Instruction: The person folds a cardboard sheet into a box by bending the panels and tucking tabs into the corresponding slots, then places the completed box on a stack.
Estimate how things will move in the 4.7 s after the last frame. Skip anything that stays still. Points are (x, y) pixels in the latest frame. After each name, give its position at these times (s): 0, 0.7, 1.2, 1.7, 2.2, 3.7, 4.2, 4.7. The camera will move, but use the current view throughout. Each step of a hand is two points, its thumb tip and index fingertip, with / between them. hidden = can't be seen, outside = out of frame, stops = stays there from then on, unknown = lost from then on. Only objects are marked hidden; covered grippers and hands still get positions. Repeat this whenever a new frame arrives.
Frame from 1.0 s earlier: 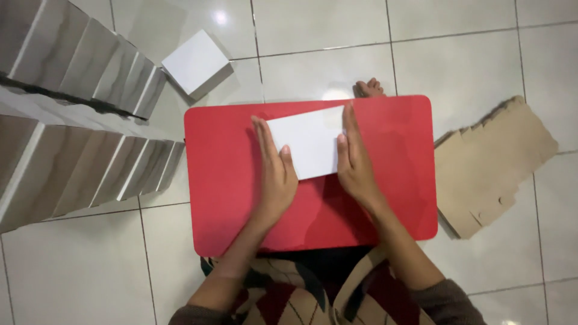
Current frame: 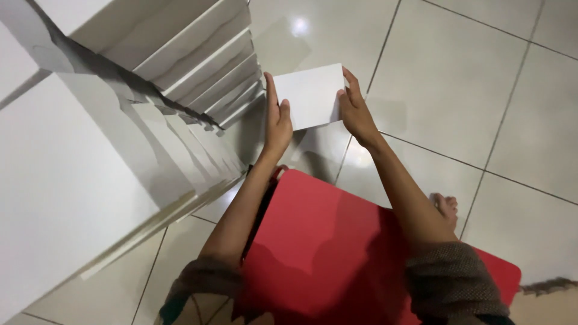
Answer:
white folded box: (309, 97) (294, 89) outside stops
flat die-cut cardboard sheet: (546, 309) (546, 309) (546, 309) (546, 309) (546, 309) (453, 210) (463, 252) (478, 317)
left hand: (284, 100)/(267, 75) (282, 103)/(267, 89) (286, 108)/(260, 106) (233, 246)/(228, 228) (356, 289)/(362, 270) (450, 236)/(459, 236) unknown
right hand: (342, 90)/(342, 68) (330, 90)/(330, 73) (343, 87)/(359, 80) (328, 248)/(335, 217) (414, 270)/(429, 249) (415, 283)/(429, 268) (490, 307)/(524, 303) outside

